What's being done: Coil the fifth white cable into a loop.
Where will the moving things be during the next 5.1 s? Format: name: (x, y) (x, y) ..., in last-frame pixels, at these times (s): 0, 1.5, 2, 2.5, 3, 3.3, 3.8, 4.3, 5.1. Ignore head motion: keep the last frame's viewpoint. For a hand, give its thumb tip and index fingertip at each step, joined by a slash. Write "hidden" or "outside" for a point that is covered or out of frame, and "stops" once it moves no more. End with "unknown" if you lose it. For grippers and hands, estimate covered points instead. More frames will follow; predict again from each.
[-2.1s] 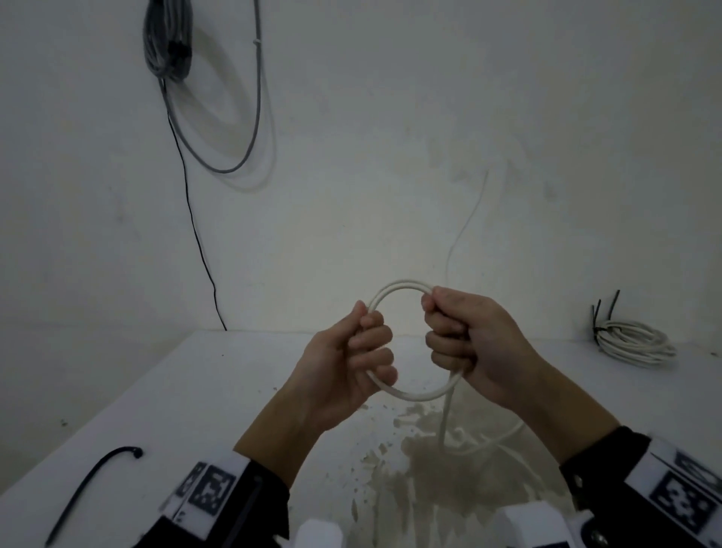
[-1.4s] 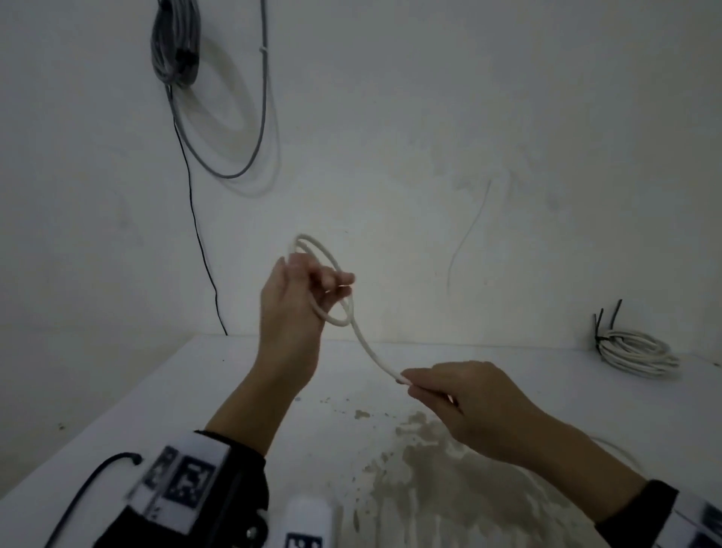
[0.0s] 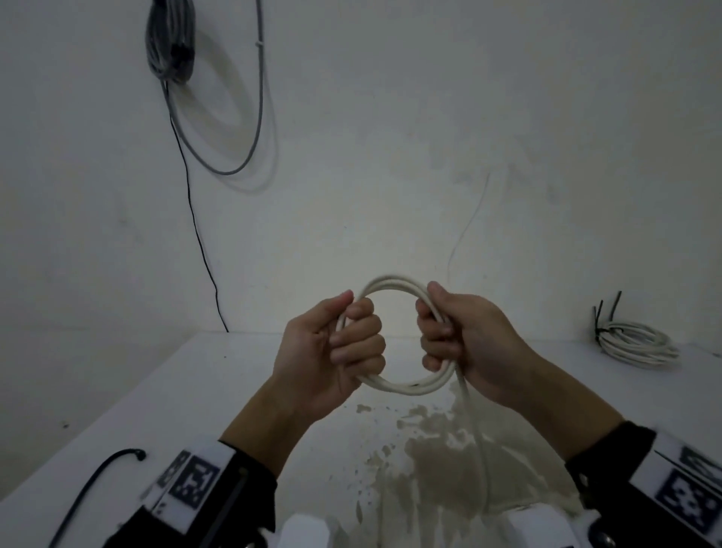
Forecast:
white cable: (397, 334) (407, 386) (405, 355) (411, 366) (334, 303) (303, 294) (355, 325) (396, 390) (394, 386)
left hand: (368, 295)/(371, 311) (393, 307)/(379, 340) (359, 284)/(354, 333) (370, 320)/(365, 351) (277, 263)/(282, 304) (250, 247)/(272, 278) (384, 315)/(383, 364) (389, 318)/(379, 342) (352, 314)/(345, 360)
right hand: (426, 279)/(420, 312) (415, 293)/(403, 343) (422, 294)/(415, 331) (411, 303)/(400, 332) (427, 341)/(410, 324) (402, 379)/(383, 355) (396, 338)/(404, 333) (401, 308)/(379, 354) (394, 312)/(403, 351)

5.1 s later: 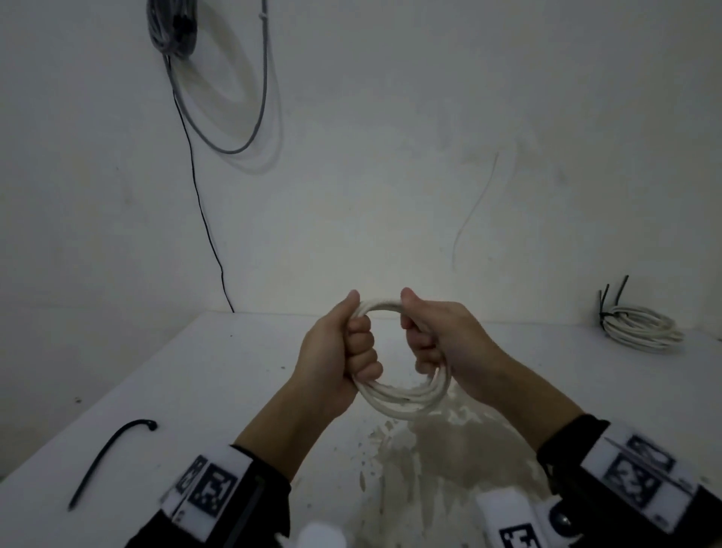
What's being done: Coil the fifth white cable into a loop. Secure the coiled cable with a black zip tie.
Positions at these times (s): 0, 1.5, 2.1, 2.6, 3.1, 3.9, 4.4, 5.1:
white cable: (398, 359) (97, 503) (85, 506) (251, 445) (329, 443) (390, 393) (398, 414) (398, 409)
black zip tie: (104, 451) hidden (158, 432) (259, 395) (349, 412) (359, 345) (369, 377) (373, 358)
left hand: (357, 290)/(350, 333) (99, 417)/(39, 463) (106, 424)/(52, 464) (275, 371)/(237, 402) (360, 368)/(357, 416) (355, 326)/(391, 351) (363, 352)/(386, 388) (377, 335)/(399, 368)
right hand: (399, 288)/(407, 326) (171, 385)/(166, 410) (207, 414)/(209, 414) (299, 353)/(298, 361) (359, 369)/(355, 384) (394, 332)/(376, 334) (386, 358)/(382, 374) (375, 372)/(368, 342)

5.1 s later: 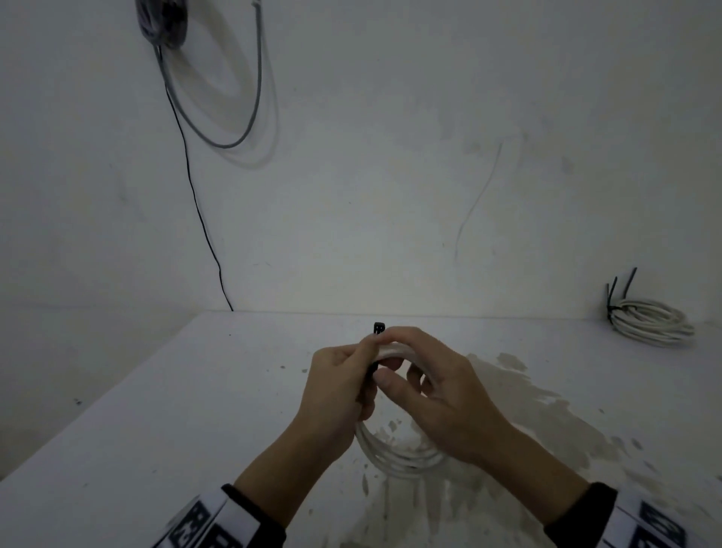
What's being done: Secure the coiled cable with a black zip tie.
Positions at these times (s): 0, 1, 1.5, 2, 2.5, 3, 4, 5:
white cable: (402, 411) (399, 401) (394, 399) (390, 400) (390, 404) (389, 398) (387, 400) (370, 398)
black zip tie: (375, 359) (404, 344) (395, 344) (394, 344) (393, 346) (407, 348) (396, 345) (384, 352)
left hand: (378, 333)/(403, 367) (364, 327)/(392, 341) (362, 323)/(392, 334) (361, 327)/(390, 340) (362, 331)/(391, 346) (370, 321)/(397, 344) (368, 328)/(397, 342) (364, 338)/(390, 356)
right hand: (376, 373)/(369, 341) (410, 313)/(391, 353) (399, 333)/(400, 366) (403, 332)/(411, 374) (399, 336)/(403, 375) (405, 335)/(424, 367) (397, 323)/(426, 368) (389, 321)/(388, 363)

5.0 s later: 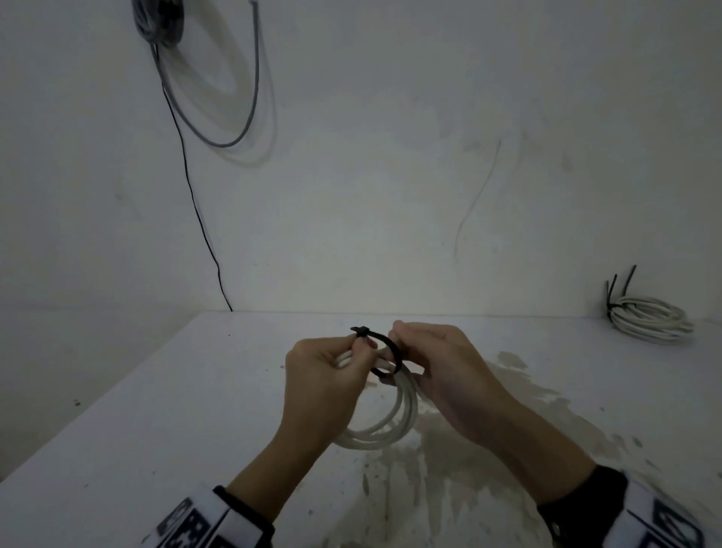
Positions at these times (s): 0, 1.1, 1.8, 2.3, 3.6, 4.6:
white cable: (370, 398) (395, 404) (413, 393) (421, 404) (413, 400) (408, 392)
black zip tie: (384, 351) (396, 329) (414, 315) (408, 315) (416, 304) (402, 330)
left hand: (364, 337)/(390, 355) (386, 328)/(406, 349) (372, 322)/(395, 348) (383, 330)/(399, 362) (404, 315)/(424, 336) (405, 305)/(421, 329)
right hand: (389, 321)/(388, 363) (396, 298)/(393, 305) (423, 277)/(426, 294) (389, 301)/(391, 298) (409, 266)/(429, 282) (421, 273)/(403, 300)

